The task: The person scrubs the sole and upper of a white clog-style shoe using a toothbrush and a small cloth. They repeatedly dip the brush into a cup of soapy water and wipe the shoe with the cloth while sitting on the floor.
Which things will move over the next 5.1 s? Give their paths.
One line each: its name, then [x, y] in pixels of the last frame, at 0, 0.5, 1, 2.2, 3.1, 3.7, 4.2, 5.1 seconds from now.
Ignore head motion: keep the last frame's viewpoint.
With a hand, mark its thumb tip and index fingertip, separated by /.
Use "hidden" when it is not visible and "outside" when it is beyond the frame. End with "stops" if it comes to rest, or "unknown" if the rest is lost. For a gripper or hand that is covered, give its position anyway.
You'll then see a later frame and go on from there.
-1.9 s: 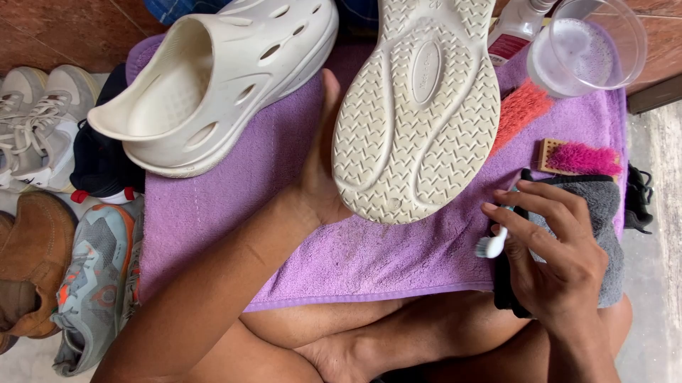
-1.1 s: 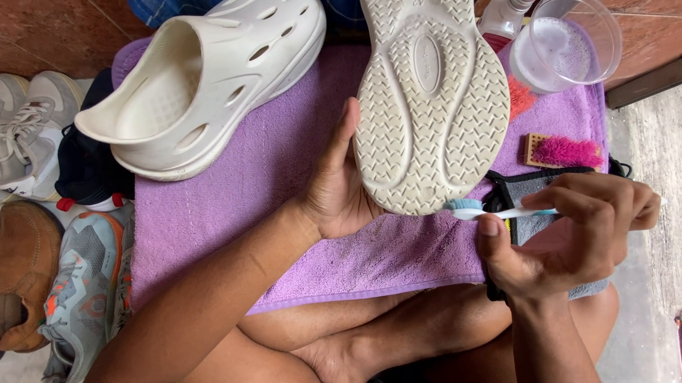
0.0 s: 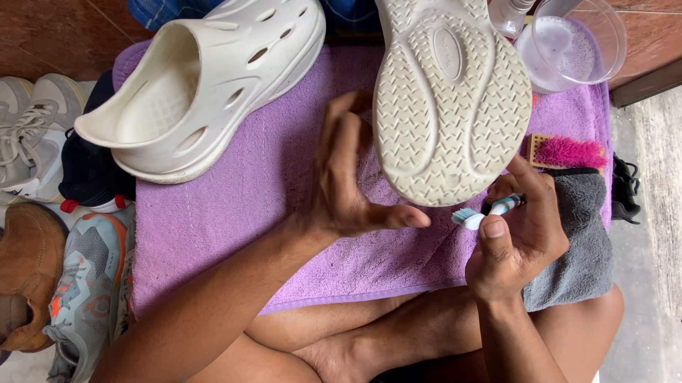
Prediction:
white clog shoe: [448, 69] [442, 81] [444, 103] [442, 98] stops
white and blue toothbrush: [503, 206] [496, 217] [509, 235] [568, 212] [550, 219] [578, 204] [554, 219] [562, 199]
left hand: [421, 226]/[380, 118] [389, 137]/[388, 91] [393, 165]/[384, 113] [420, 181]/[401, 152] [418, 185]/[405, 165] [422, 188]/[410, 166] [414, 179]/[402, 164] [413, 176]/[403, 163]
right hand: [497, 219]/[516, 158] [485, 239]/[504, 171] [479, 252]/[497, 203] [475, 210]/[594, 202] [453, 231]/[571, 224] [462, 214]/[594, 204] [461, 243]/[582, 225] [495, 215]/[602, 203]

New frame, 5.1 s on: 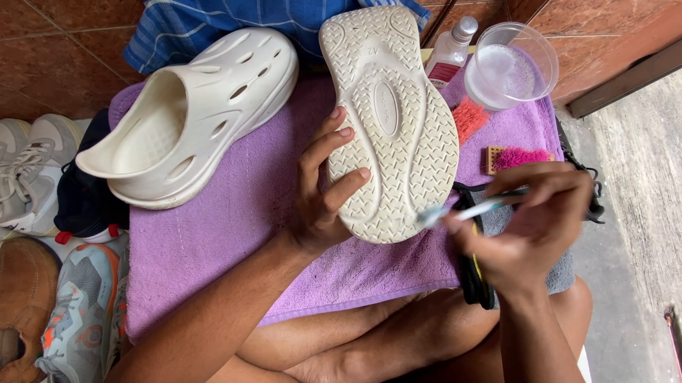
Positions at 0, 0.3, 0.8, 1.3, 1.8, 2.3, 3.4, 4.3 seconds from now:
white and blue toothbrush: [501, 199] [503, 193] [483, 213] [492, 208] [515, 204] [495, 198] [497, 197] [505, 201]
left hand: [374, 187]/[360, 176] [377, 194]/[365, 179] [380, 197]/[367, 180] [387, 198]/[370, 179] [386, 198]/[369, 178] [389, 200]/[369, 177] [381, 191]/[367, 179] [387, 193]/[371, 182]
right hand: [448, 217]/[534, 201] [444, 210]/[525, 192] [395, 250]/[485, 222] [414, 232]/[495, 213] [434, 212]/[542, 205] [415, 220]/[498, 199] [432, 237]/[510, 200] [425, 218]/[507, 202]

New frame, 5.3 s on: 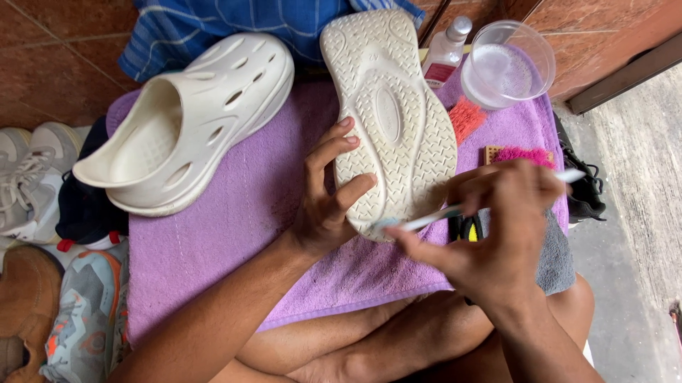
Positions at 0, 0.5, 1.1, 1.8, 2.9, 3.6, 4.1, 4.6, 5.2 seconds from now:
white and blue toothbrush: [474, 204] [492, 194] [499, 204] [462, 218] [461, 216] [465, 224] [458, 220] [472, 202] [467, 219]
left hand: [389, 203]/[368, 184] [382, 194]/[369, 185] [380, 192]/[370, 185] [382, 194]/[369, 183] [399, 215]/[386, 192] [401, 224]/[387, 186] [386, 207]/[394, 192] [407, 223]/[391, 189] [399, 222]/[381, 183]
right hand: [387, 229]/[462, 211] [406, 239]/[475, 201] [424, 234]/[516, 201] [408, 246]/[540, 215] [416, 238]/[492, 226] [404, 238]/[544, 218] [384, 240]/[466, 239] [410, 214]/[507, 208] [459, 236]/[462, 203]

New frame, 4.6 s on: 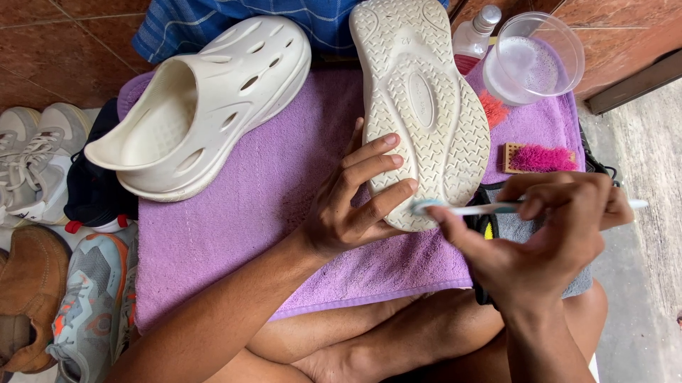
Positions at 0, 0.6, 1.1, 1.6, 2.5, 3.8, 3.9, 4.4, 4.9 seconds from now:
white clog shoe: [422, 111] [416, 108] [414, 107] [414, 107] [411, 102] [421, 108] [414, 110] stops
white and blue toothbrush: [522, 207] [502, 223] [405, 231] [399, 234] stops
grey and yellow cloth: [519, 233] [519, 233] [519, 233] [519, 233] [426, 197] [443, 212] [432, 215] [533, 278] [524, 241]
left hand: [426, 222]/[411, 185] [417, 220]/[402, 179] [413, 217]/[400, 176] [415, 221]/[399, 178] [374, 195]/[371, 183] [395, 195]/[372, 186] [383, 189]/[371, 185] [396, 196]/[384, 175] [411, 214]/[385, 180]
right hand: [428, 212]/[532, 211] [478, 237]/[481, 202] [422, 238]/[401, 225] [519, 237]/[591, 199] [408, 250]/[408, 177] [447, 262]/[501, 186] [418, 242]/[422, 197] [496, 256]/[489, 239] [498, 199]/[482, 169]

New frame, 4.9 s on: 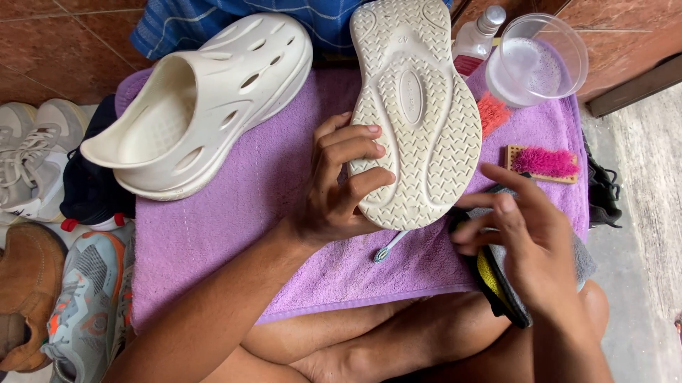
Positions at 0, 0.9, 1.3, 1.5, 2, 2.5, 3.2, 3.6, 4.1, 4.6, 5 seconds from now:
white clog shoe: [411, 106] [391, 104] [391, 107] stops
white and blue toothbrush: [402, 234] [402, 234] [402, 234] [428, 221] [580, 88] [574, 81] [560, 111] [547, 114] [510, 172] [521, 170] [504, 180]
left hand: [412, 212]/[386, 177] [388, 156]/[341, 87] [380, 150]/[366, 99] [377, 151]/[377, 106] [380, 154]/[379, 110] [382, 159]/[383, 115] [381, 158]/[393, 123] [382, 159]/[395, 126] [387, 163]/[401, 132] [401, 179]/[399, 139] [402, 181]/[398, 141]
right hand: [500, 197]/[484, 167] [398, 209]/[405, 162] [433, 228]/[423, 209] [431, 228]/[422, 214] [581, 118]/[584, 93] [589, 106]/[577, 77] [555, 134]/[570, 110] [544, 145]/[563, 116] [497, 191]/[485, 169] [448, 200]/[501, 172] [422, 214]/[477, 186]

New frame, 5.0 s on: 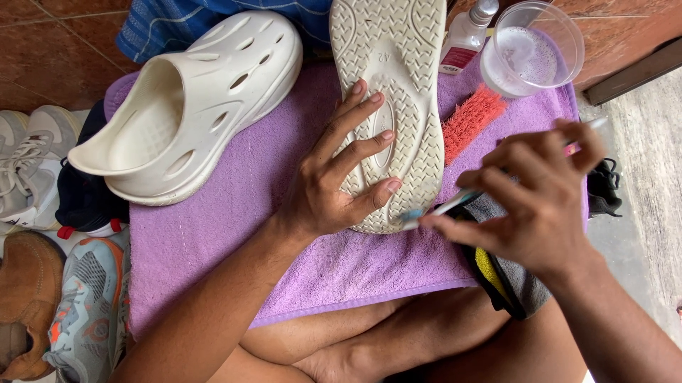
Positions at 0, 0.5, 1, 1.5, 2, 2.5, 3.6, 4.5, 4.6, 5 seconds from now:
white and blue toothbrush: [496, 181] [542, 137] [500, 141] [532, 81] [519, 168] [520, 178] [525, 148] [535, 129] [507, 161] [500, 138]
left hand: [397, 181]/[391, 140] [383, 167]/[393, 138] [375, 163]/[395, 140] stops
right hand: [418, 213]/[474, 183] [448, 168]/[525, 149] [424, 181]/[491, 145] [448, 127]/[518, 91] [445, 208]/[504, 173] [438, 211]/[508, 183] [436, 177]/[514, 156] [438, 155]/[532, 142] [423, 192]/[500, 171] [438, 180]/[499, 142]

